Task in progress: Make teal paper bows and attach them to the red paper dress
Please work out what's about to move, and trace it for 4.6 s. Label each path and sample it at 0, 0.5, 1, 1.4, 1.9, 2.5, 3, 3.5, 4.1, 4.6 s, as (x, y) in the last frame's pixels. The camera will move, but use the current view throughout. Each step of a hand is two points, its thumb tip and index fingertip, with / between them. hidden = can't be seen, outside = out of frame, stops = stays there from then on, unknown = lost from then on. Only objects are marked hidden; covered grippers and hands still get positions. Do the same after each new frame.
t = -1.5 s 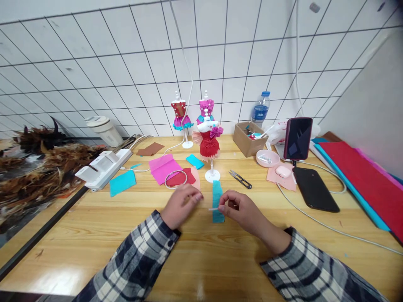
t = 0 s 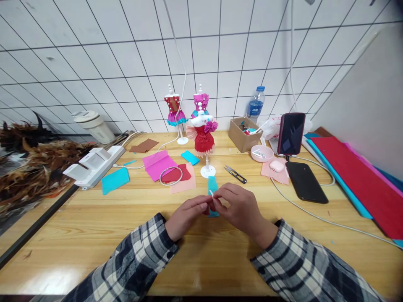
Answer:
short piece of white tape: (212, 195) (212, 206) (206, 198) (212, 205) (208, 201) stops
left hand: (209, 205)/(219, 202) (215, 208)/(218, 210) (211, 204)/(211, 211) (212, 208)/(215, 209) (209, 205)/(211, 210) (204, 207)/(207, 216) stops
right hand: (217, 199)/(215, 201) (218, 192)/(217, 194) (213, 199)/(211, 201) (218, 193)/(217, 194) (211, 203)/(207, 203) (210, 207)/(205, 205) (211, 205)/(207, 203) stops

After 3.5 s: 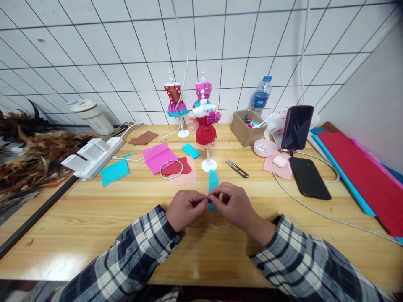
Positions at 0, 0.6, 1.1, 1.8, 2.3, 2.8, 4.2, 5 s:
right hand: (212, 198)/(209, 199) (211, 200)/(206, 198) (212, 199)/(209, 198) (222, 186)/(222, 189) (227, 180)/(228, 183) (272, 116)/(271, 118) (261, 133)/(253, 120) (214, 192)/(213, 191)

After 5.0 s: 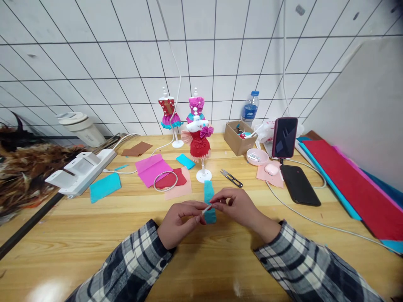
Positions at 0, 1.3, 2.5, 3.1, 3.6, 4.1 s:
left hand: (205, 216)/(207, 226) (200, 218)/(204, 227) (203, 218)/(204, 229) (204, 208)/(203, 208) (203, 207)/(203, 206) (231, 211)/(226, 204)
right hand: (210, 205)/(209, 203) (248, 127)/(243, 125) (208, 209)/(204, 209) (210, 206)/(208, 207) (218, 198)/(216, 200) (241, 181)/(239, 181)

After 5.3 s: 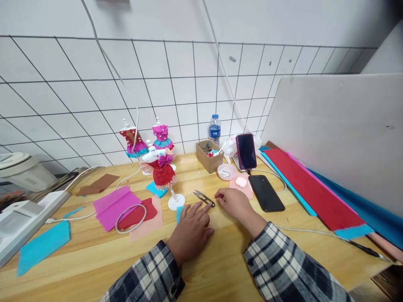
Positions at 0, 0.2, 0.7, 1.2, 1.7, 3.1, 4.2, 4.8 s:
teal paper strip: (179, 214) (185, 257) (185, 230) (184, 227) stops
left hand: (211, 230)/(209, 228) (199, 224)/(200, 225) (182, 260)/(185, 259) (180, 253)/(185, 255) (181, 250)/(184, 255) (184, 246)/(184, 251) stops
right hand: (219, 198)/(217, 199) (220, 193)/(216, 190) (191, 243)/(188, 243) (191, 251)/(191, 251) (191, 246)/(192, 249) (192, 242)/(193, 248) stops

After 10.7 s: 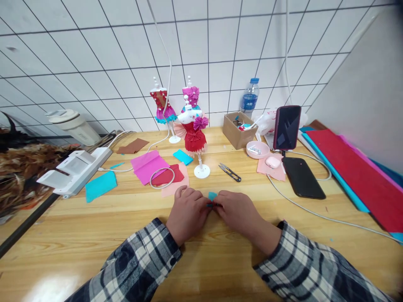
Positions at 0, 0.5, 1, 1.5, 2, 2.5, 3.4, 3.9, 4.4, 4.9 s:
teal paper strip: (212, 198) (211, 199) (210, 200) (211, 202) (211, 202) (213, 205) (214, 208) (209, 204) (206, 207) (204, 204)
left hand: (209, 207)/(210, 207) (208, 207)/(208, 210) (209, 207)/(208, 210) (210, 207)/(209, 210) (210, 207)/(209, 208) (211, 207)/(210, 209) (211, 206)/(211, 209) (205, 203)/(205, 205) (207, 208)/(210, 201) (200, 204)/(203, 206)
right hand: (217, 205)/(217, 208) (216, 205)/(217, 209) (216, 205)/(217, 209) (217, 205)/(218, 209) (218, 204)/(218, 208) (218, 205)/(218, 209) (218, 205)/(217, 207) (213, 206)/(206, 202) (212, 205)/(208, 206) (221, 193)/(220, 191)

